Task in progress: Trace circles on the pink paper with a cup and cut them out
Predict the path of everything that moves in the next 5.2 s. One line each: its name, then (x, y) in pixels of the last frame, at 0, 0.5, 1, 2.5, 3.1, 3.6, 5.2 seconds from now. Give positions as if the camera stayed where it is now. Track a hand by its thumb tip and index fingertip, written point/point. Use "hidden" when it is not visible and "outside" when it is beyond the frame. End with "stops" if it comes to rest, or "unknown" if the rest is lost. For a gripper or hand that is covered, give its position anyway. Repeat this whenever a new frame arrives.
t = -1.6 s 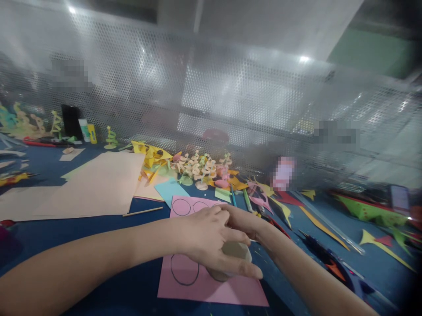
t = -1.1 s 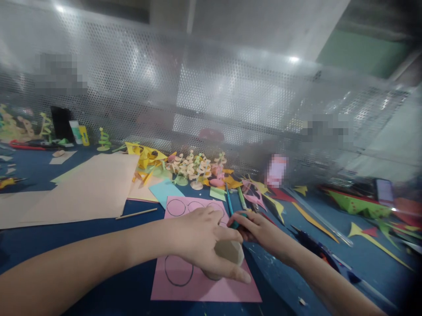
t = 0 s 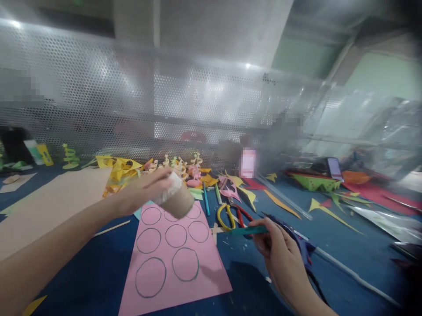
paper cup: (175, 197) (190, 199) (213, 177) (222, 173) stops
pink paper with traced circles: (175, 250) (175, 250) (175, 250) (175, 250) (175, 250) (175, 250) (165, 236)
teal marker pen: (244, 231) (248, 216) (259, 215) (237, 212) (234, 214) (216, 223) (206, 194)
scissors with red and yellow handles: (232, 213) (232, 213) (232, 213) (232, 213) (232, 213) (232, 213) (240, 209)
left hand: (177, 190)/(185, 191) (195, 195)/(192, 178) (220, 178)/(216, 164) (224, 180)/(224, 180) (230, 198)/(219, 195) (205, 211)/(200, 208) (143, 246)/(155, 203)
right hand: (264, 218)/(252, 227) (256, 217)/(263, 220) (263, 214)/(260, 209) (246, 219)/(236, 212) (242, 222)/(231, 217) unknown

